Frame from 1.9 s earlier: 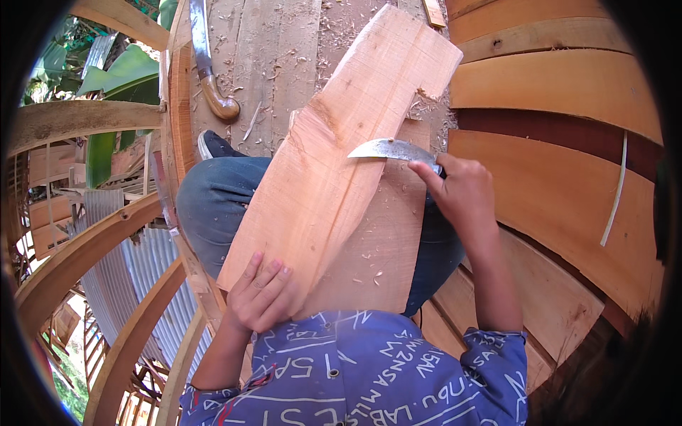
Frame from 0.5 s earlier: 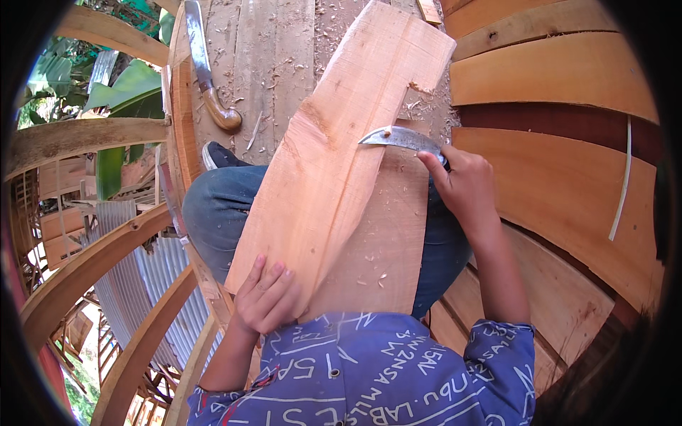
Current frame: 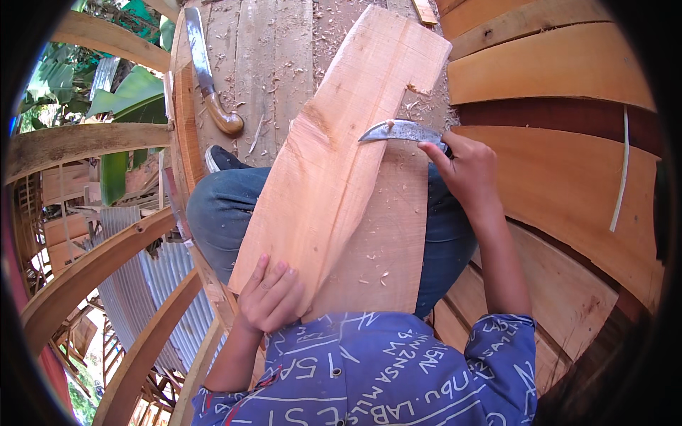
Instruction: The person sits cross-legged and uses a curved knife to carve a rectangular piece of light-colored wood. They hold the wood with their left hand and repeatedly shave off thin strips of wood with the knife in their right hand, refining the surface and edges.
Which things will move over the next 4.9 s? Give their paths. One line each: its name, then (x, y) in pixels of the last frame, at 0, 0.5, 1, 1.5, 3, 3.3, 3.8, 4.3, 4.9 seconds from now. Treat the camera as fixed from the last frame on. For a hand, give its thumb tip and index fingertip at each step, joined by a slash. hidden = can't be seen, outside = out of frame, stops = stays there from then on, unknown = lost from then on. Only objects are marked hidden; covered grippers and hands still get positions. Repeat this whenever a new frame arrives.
light-colored notched wooden plank: (336, 160) (337, 160) (330, 154) (299, 134) (262, 115) (286, 129) (314, 175) (294, 159) (315, 168)
curved carving knife: (411, 132) (430, 109) (406, 149) (398, 139) (434, 118) (424, 116) (428, 124) (439, 128) (476, 128)
left hand: (311, 303)/(297, 285) (296, 297)/(296, 288) (301, 304)/(286, 285) (231, 284)/(217, 256) (194, 240)/(188, 231) (220, 260)/(213, 250) (236, 291)/(225, 286) (220, 289)/(212, 276) (244, 291)/(231, 287)
right hand: (409, 163)/(440, 166) (423, 142)/(442, 155) (411, 170)/(428, 170) (409, 168)/(422, 158) (425, 149)/(412, 147) (420, 150)/(410, 148) (423, 155)/(414, 153) (432, 159)/(420, 156) (461, 147)/(444, 151)

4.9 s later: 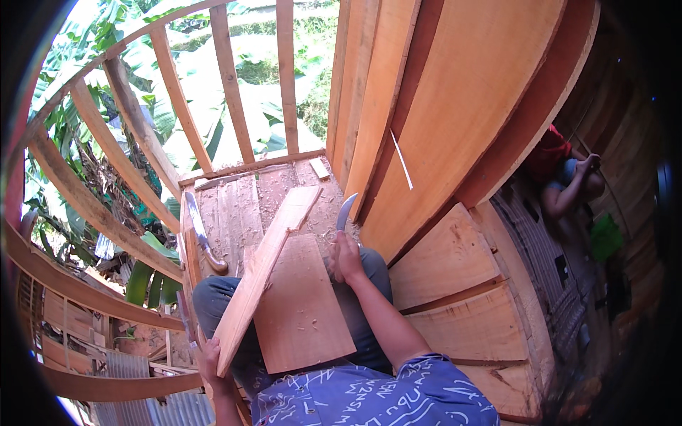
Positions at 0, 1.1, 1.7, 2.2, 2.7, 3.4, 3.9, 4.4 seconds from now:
light-colored notched wooden plank: (261, 269) (287, 278) (293, 297) stops
curved carving knife: (342, 218) (367, 212) (344, 284) (308, 334) (337, 291) (337, 297) (329, 301) (316, 310)
left hand: (227, 353)/(218, 348) (249, 374)/(207, 323) (252, 376)/(210, 321) (252, 378)/(211, 323) (248, 377)/(206, 318) (245, 378)/(206, 315) unknown
right hand: (338, 233)/(333, 241) (337, 241)/(345, 232) (348, 305)/(341, 310) (332, 339)/(330, 337) (333, 322)/(331, 319) (339, 324)/(337, 321) (337, 327)/(336, 324) (327, 334)/(326, 332)

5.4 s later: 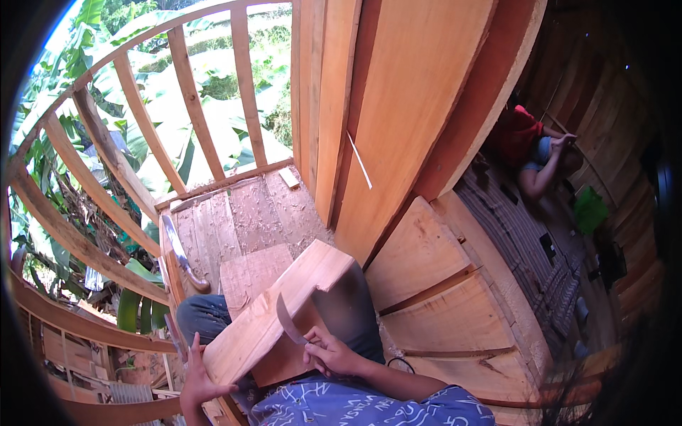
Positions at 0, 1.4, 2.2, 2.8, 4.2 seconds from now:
curved carving knife: (289, 325) (284, 329) (281, 332) (306, 317) (299, 342)
left hand: (237, 391)/(193, 334) (236, 390)/(193, 333) (237, 390)/(201, 333) (254, 397)/(207, 340) (259, 398)/(211, 342)
right hand: (307, 344)/(305, 342) (301, 352)/(298, 348) (299, 354)/(295, 349) (321, 339)/(321, 327) (319, 346)/(329, 342)

